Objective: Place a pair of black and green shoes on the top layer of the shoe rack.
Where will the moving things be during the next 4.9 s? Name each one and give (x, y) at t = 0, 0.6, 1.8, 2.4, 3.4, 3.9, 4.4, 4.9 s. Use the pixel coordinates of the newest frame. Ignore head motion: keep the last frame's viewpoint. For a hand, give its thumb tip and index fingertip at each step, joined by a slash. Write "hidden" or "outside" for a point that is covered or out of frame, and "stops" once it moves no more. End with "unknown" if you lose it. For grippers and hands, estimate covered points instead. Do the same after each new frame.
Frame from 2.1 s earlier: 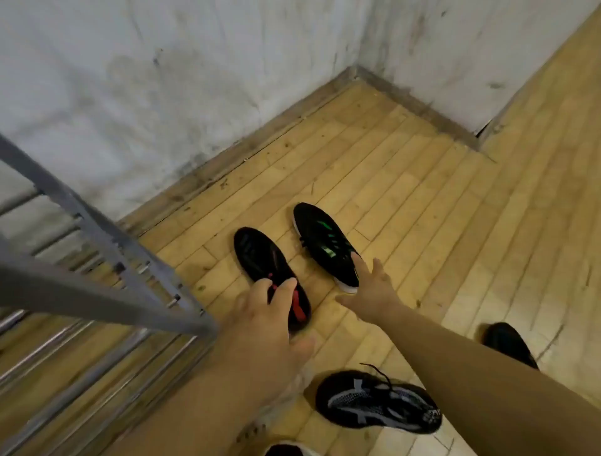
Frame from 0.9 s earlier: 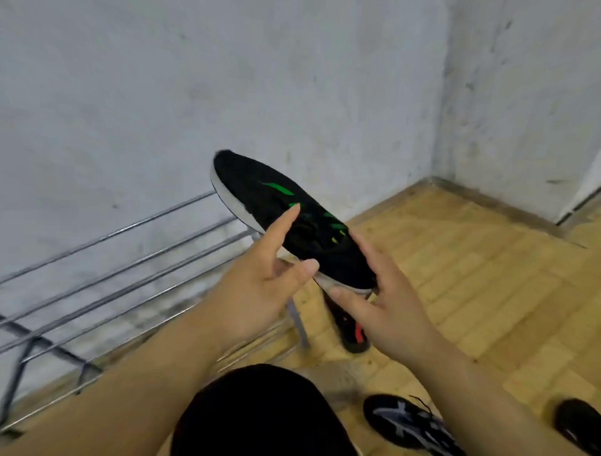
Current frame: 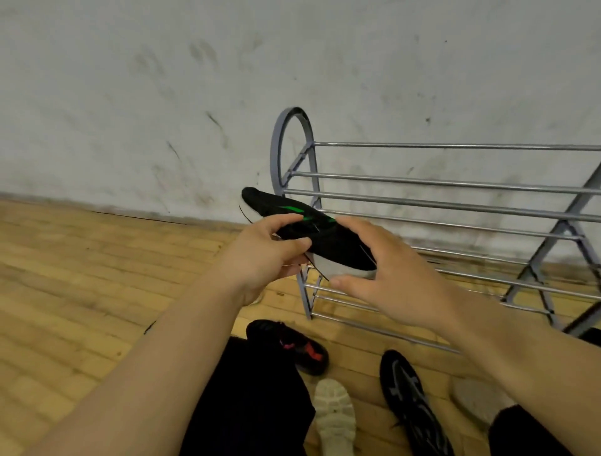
black and green shoe: (310, 232) (69, 328) (229, 324) (226, 324) (208, 305) (309, 120) (558, 139) (579, 159)
black and green shoe: (167, 319) (167, 319) (167, 319) (175, 313) (128, 320) (199, 109) (433, 126) (482, 151)
left hand: (308, 244)/(305, 218) (61, 332)/(64, 318) (170, 351)/(176, 314) (170, 336)/(174, 336) (150, 338)/(136, 330) (211, 150)/(191, 116) (434, 154)/(401, 126) (512, 198)/(479, 149)
right hand: (330, 280)/(336, 213) (73, 368)/(89, 286) (224, 337)/(231, 312) (218, 336)/(231, 307) (196, 310)/(204, 282) (307, 169)/(304, 95) (561, 160)/outside (573, 191)/outside

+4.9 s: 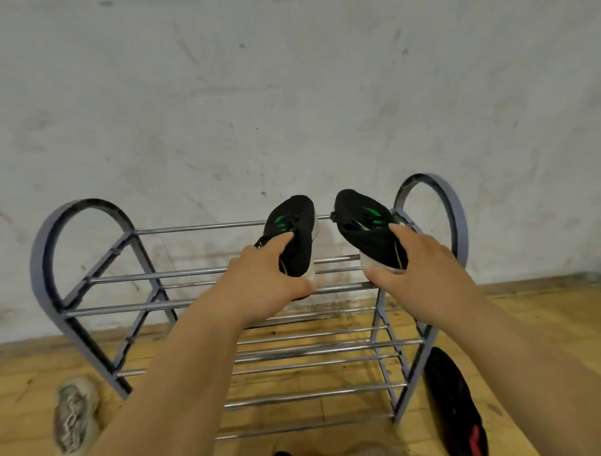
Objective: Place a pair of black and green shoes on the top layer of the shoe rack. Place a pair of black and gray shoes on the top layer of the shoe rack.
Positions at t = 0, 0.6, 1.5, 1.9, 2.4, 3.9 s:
black and green shoe: (370, 228) (391, 229) (392, 229) (407, 245) stops
black and green shoe: (290, 235) (346, 239) stops
left hand: (319, 283)/(291, 230) (371, 274)/(344, 229) (336, 301)/(325, 251) outside/(191, 413) outside outside
right hand: (366, 264)/(389, 221) (403, 254)/(420, 220) (401, 276)/(395, 243) outside/(282, 454) outside/(261, 454) outside

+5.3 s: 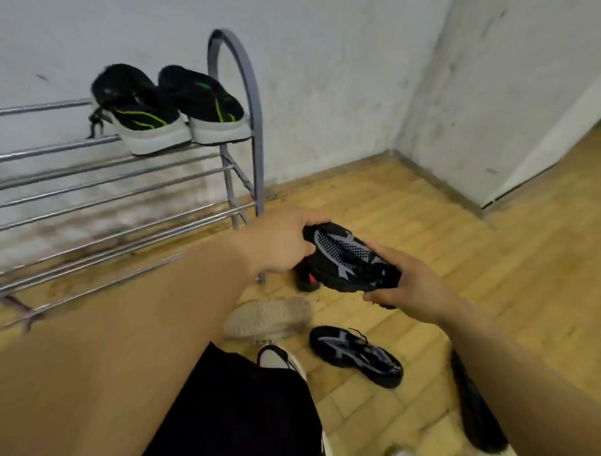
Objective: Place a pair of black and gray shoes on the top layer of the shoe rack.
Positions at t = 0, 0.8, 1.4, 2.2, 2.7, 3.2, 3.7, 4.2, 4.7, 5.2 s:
black and gray shoe: (349, 259) (300, 282) (248, 188) outside outside outside outside outside outside outside
black and gray shoe: (356, 355) (345, 341) (312, 137) outside outside outside outside outside outside outside
left hand: (309, 245)/(330, 215) (284, 263)/(304, 249) (193, 176)/(224, 137) outside outside outside outside outside outside outside
right hand: (365, 300)/(361, 241) (361, 369)/(368, 332) (318, 210)/(348, 157) outside outside outside outside outside outside outside

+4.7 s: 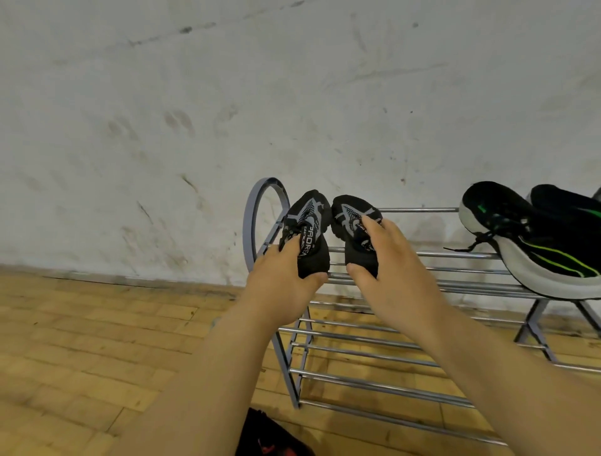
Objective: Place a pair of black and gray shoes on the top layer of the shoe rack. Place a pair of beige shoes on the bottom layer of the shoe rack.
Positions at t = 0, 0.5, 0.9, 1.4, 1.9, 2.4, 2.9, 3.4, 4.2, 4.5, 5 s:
black and gray shoe: (306, 231) (298, 232) (293, 234) stops
black and gray shoe: (356, 231) (374, 229) (362, 232) (343, 234) (341, 235) (338, 230) (338, 230) (338, 230) (338, 230) (338, 230) hidden
left hand: (327, 272)/(308, 245) (309, 268)/(283, 233) (292, 268)/(271, 236) (287, 265)/(269, 234) (288, 268)/(269, 232) (294, 425)/(312, 367) outside outside/(236, 432) outside outside outside
right hand: (349, 262)/(364, 214) (354, 269)/(373, 217) (340, 268)/(360, 224) (335, 269)/(338, 228) (326, 276)/(342, 218) (365, 449)/(349, 396) outside (256, 449)/(249, 422) outside outside outside

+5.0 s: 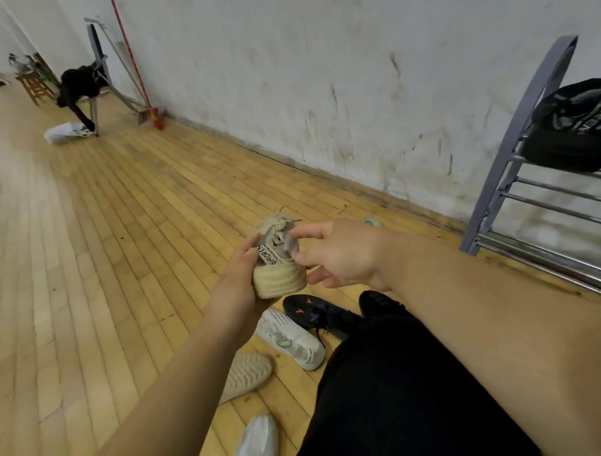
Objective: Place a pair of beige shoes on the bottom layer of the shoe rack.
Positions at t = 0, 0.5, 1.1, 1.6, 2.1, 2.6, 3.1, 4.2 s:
beige shoe: (277, 257) (327, 277) (326, 281) (326, 281) (362, 286) (440, 336) (465, 336) (495, 304)
beige shoe: (372, 223) (372, 223) (368, 240) (366, 277) (401, 299) (495, 358) (524, 313) (530, 313)
left hand: (254, 251)/(264, 237) (329, 291)/(330, 282) (326, 302)/(328, 291) (324, 299)/(325, 290) (353, 313)/(360, 302) (427, 366)/(436, 354) (449, 369)/(460, 355) (478, 354)/(476, 317)
right hand: (299, 255)/(288, 230) (384, 291)/(380, 282) (361, 274)/(363, 260) (381, 309)/(380, 295) (410, 341)/(414, 316) (508, 417)/(517, 382) (506, 341)/(533, 331) (486, 327)/(496, 313)

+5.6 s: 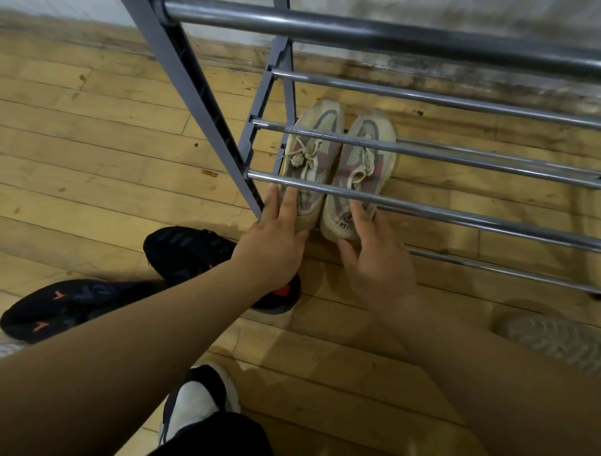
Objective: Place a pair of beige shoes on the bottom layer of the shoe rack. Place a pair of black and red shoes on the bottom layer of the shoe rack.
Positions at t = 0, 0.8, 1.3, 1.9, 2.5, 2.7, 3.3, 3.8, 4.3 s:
beige shoe: (311, 162) (328, 192) (328, 192) (328, 192) (328, 192) (328, 192) (328, 192) (328, 192) hidden
black and red shoe: (216, 266) (209, 271) outside hidden hidden hidden hidden hidden hidden
left hand: (308, 227)/(291, 184) (162, 335)/(138, 292) outside unknown
right hand: (340, 235)/(358, 196) (242, 309)/(238, 257) outside unknown

